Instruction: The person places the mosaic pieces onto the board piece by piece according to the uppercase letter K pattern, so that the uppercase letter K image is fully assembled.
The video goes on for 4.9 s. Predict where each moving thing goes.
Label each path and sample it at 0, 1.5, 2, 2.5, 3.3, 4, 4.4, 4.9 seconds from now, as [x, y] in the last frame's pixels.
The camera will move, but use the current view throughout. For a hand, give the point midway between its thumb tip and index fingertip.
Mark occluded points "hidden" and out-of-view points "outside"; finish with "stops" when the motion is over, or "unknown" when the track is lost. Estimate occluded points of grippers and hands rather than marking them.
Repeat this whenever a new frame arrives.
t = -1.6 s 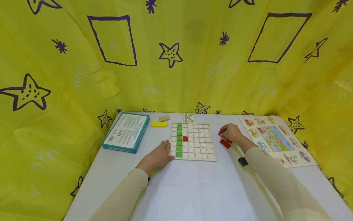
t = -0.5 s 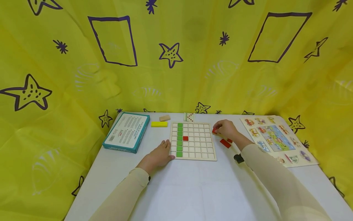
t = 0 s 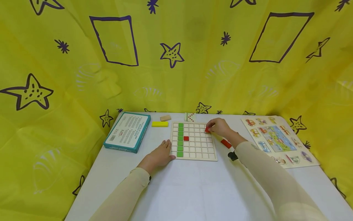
red square mosaic tile: [207, 130] [192, 133] stops
right hand: [210, 129] [193, 132] [193, 134] [200, 130] [223, 129] [232, 131] [236, 132] [238, 134]

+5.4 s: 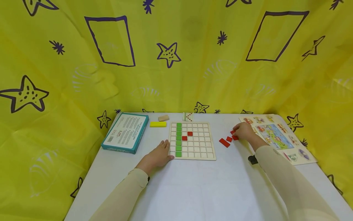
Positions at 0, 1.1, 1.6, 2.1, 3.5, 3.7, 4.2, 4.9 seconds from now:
red square mosaic tile: [233, 132] [211, 125] [201, 126] [195, 129] stops
right hand: [236, 132] [214, 124] [203, 125] [197, 127] [219, 126] [226, 128] [235, 134] [237, 138]

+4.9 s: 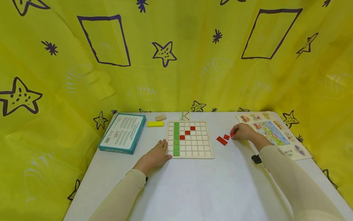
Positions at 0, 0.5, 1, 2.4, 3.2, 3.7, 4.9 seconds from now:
red square mosaic tile: [232, 134] [230, 131] [221, 126] [197, 124] stops
right hand: [234, 136] [233, 131] [223, 125] [200, 122] [200, 122] [212, 122] [229, 137]

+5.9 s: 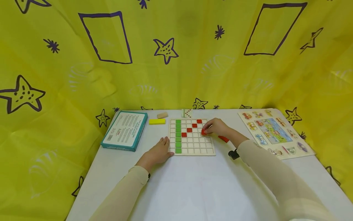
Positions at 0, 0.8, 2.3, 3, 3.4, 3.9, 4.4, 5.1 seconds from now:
red square mosaic tile: [204, 133] [190, 138] stops
red square mosaic tile: [226, 140] [226, 140] [226, 140] [225, 139] [228, 137] [224, 134] [209, 138] [197, 145]
right hand: [206, 131] [192, 138] [216, 133] [229, 140] [231, 138] [228, 134] [212, 137] [200, 143]

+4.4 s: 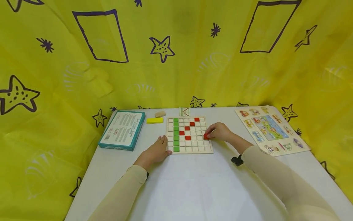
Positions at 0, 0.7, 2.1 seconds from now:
red square mosaic tile: [206, 136] [195, 143] [194, 143]
right hand: [209, 136] [197, 141] [214, 132]

